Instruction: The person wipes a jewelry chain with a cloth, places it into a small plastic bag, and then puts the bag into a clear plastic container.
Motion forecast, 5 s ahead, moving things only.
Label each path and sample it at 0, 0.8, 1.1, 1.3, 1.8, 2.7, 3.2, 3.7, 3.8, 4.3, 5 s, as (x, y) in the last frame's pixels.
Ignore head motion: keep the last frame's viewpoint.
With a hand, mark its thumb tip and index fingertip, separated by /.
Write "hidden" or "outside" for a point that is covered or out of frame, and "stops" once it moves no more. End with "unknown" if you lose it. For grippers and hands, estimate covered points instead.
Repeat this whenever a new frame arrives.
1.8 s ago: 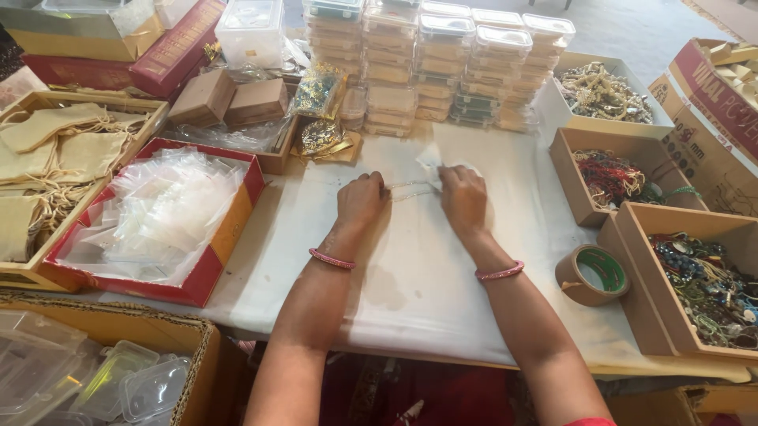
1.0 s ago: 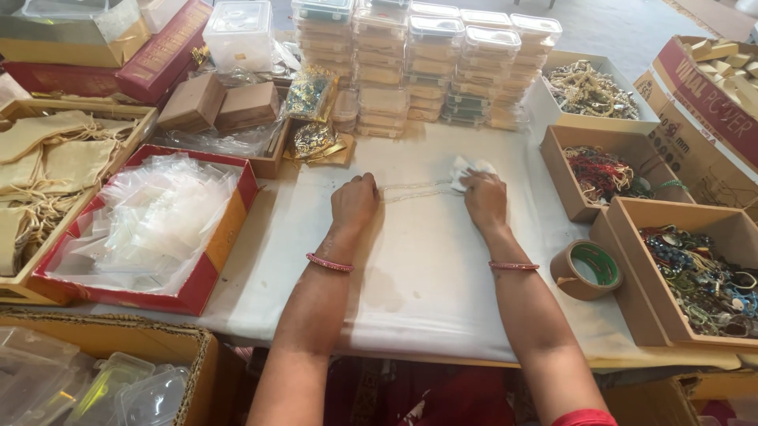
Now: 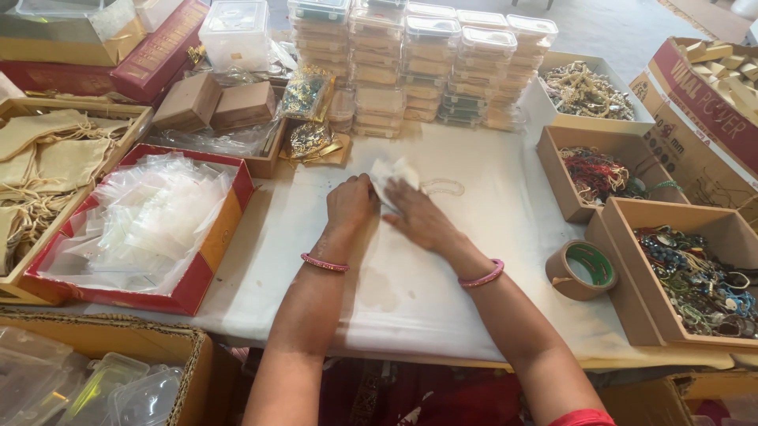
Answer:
white cloth: (394, 176) (391, 171) (437, 171) (472, 174) (409, 177) (465, 170) (479, 170) (471, 167) (469, 166) (410, 180) (405, 170)
thin jewelry chain: (434, 186) (433, 184) (397, 194) (411, 193) (441, 185) (410, 192) (418, 190) (414, 189) (416, 184) (450, 191) (450, 190)
right hand: (388, 211)/(392, 180) (386, 208)/(390, 176) (414, 199)/(425, 180) (444, 184)/(458, 176) (392, 213)/(396, 186) (438, 184)/(453, 172) (453, 190)/(459, 182) (457, 192)/(454, 186) (460, 188)/(458, 183) (392, 210)/(383, 188) (400, 201)/(403, 171)

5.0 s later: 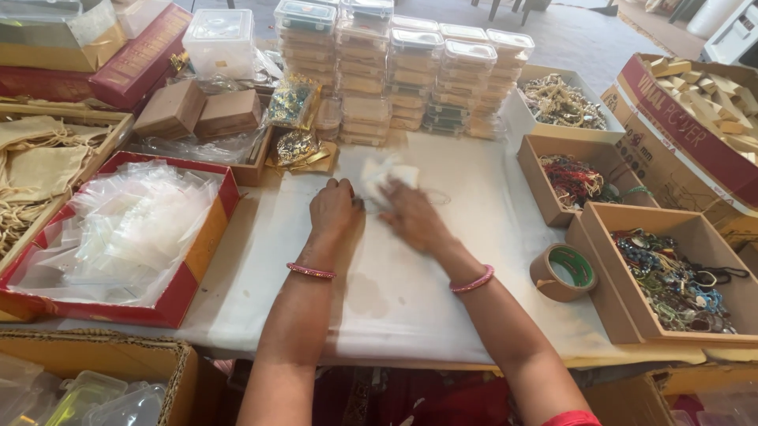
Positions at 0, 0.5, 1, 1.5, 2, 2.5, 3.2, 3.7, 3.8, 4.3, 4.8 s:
white cloth: (390, 178) (455, 179) (408, 182) (405, 167) (436, 175) (380, 186) (412, 168) (434, 173) (457, 173) (380, 184) (452, 175)
thin jewelry chain: (434, 196) (396, 200) (375, 204) (380, 204) (389, 198) (426, 194) (390, 201) (391, 198) (397, 199) (423, 191) (402, 202)
right hand: (385, 207)/(387, 178) (423, 195)/(442, 177) (388, 215)/(394, 187) (398, 202)/(405, 176) (413, 198)/(428, 181) (364, 231)/(367, 196) (420, 195)/(418, 175) (416, 197)/(426, 177) (432, 190)/(447, 176) (378, 216)/(371, 194) (439, 193)/(446, 186)

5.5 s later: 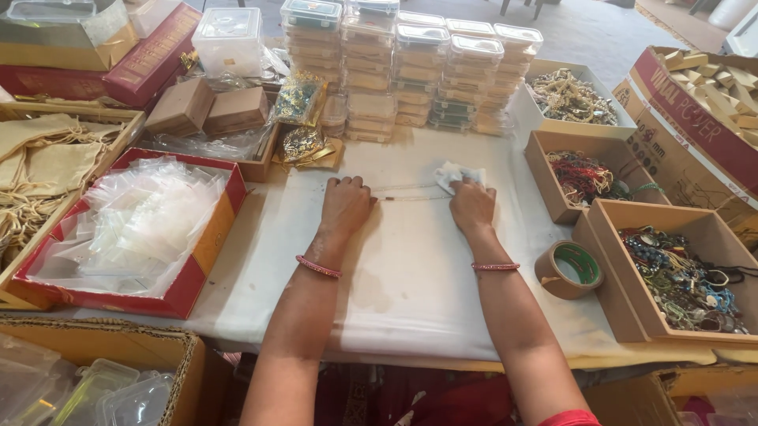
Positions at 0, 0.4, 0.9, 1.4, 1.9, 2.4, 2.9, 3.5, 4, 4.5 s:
white cloth: (458, 176) (401, 180) (462, 171) (448, 178) (417, 180) (407, 174) (450, 179) (428, 188) (399, 187) (442, 173)
thin jewelry chain: (411, 193) (442, 189) (410, 195) (406, 196) (382, 199) (392, 201) (403, 199) (389, 196) (429, 192) (397, 200)
left hand: (376, 200)/(364, 198) (384, 203)/(383, 203) (371, 199)/(364, 200) (376, 199)/(362, 199) (357, 192)/(360, 190) (376, 205)/(379, 204) (365, 197)/(353, 193) (364, 197)/(351, 197) (369, 201)/(368, 201) (351, 196)/(347, 188)
right hand: (459, 193)/(449, 186) (410, 201)/(392, 189) (458, 188)/(452, 177) (446, 194)/(439, 186) (423, 204)/(404, 188) (421, 197)/(404, 176) (451, 194)/(441, 182) (433, 204)/(430, 203) (403, 213)/(381, 202) (443, 191)/(433, 178)

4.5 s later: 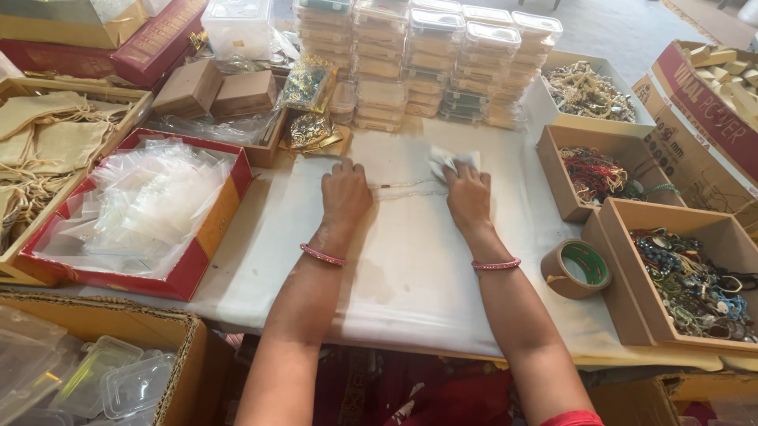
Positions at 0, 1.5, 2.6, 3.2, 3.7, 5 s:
white cloth: (455, 162) (499, 170) (494, 181) stops
thin jewelry chain: (407, 189) (407, 186) (405, 190) (400, 196) (398, 174) (409, 183)
left hand: (361, 184)/(358, 175) (363, 183)/(352, 178) (400, 177)/(401, 189) (393, 181)/(396, 185) (394, 173)/(400, 155) (409, 184)/(405, 189)
right hand: (455, 181)/(445, 168) (469, 181)/(485, 172) (418, 179)/(426, 176) (407, 190)/(409, 186) (402, 197)/(404, 188) (415, 187)/(418, 179)

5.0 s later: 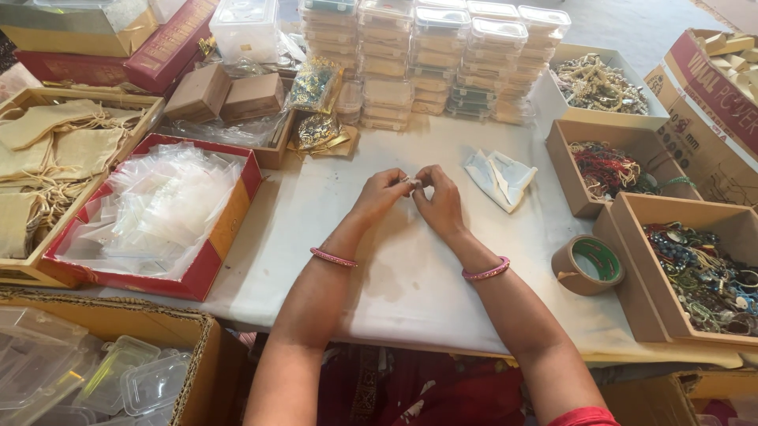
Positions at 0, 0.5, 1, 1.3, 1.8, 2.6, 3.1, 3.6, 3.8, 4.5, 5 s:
left hand: (413, 183)/(409, 189) (407, 172)/(409, 164) (405, 180)/(410, 170) (403, 179)/(403, 174) (403, 187)/(396, 187) (400, 182)/(401, 173) (401, 180)/(404, 174) (400, 189)/(402, 184) (405, 186)/(403, 172) (407, 193)/(407, 183) (402, 191)/(394, 184)
right hand: (418, 187)/(422, 178) (409, 187)/(423, 170) (414, 187)/(415, 179) (415, 186)/(411, 181) (407, 187)/(407, 162) (408, 186)/(405, 178) (406, 186)/(408, 180) (400, 198)/(396, 169) (406, 194)/(406, 172) (413, 188)/(413, 174) (405, 193)/(398, 179)

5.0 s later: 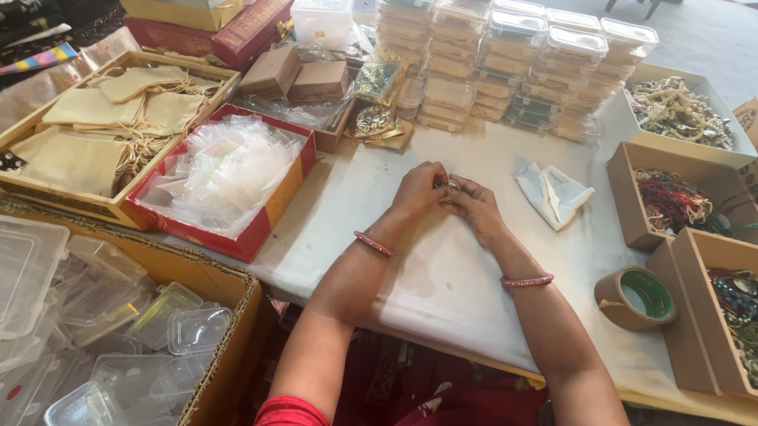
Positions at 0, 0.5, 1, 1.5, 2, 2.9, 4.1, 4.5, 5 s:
small clear plastic bag: hidden hidden hidden (232, 145) (232, 133) (460, 175) (444, 185) (448, 174) (444, 153)
left hand: (451, 190)/(444, 182) (447, 174)/(443, 169) (257, 150)/(246, 140) (235, 154)/(219, 149) (217, 135)/(210, 128) (462, 178)/(458, 170) (440, 169)/(441, 177) (444, 170)/(442, 168) (441, 165)/(443, 164)

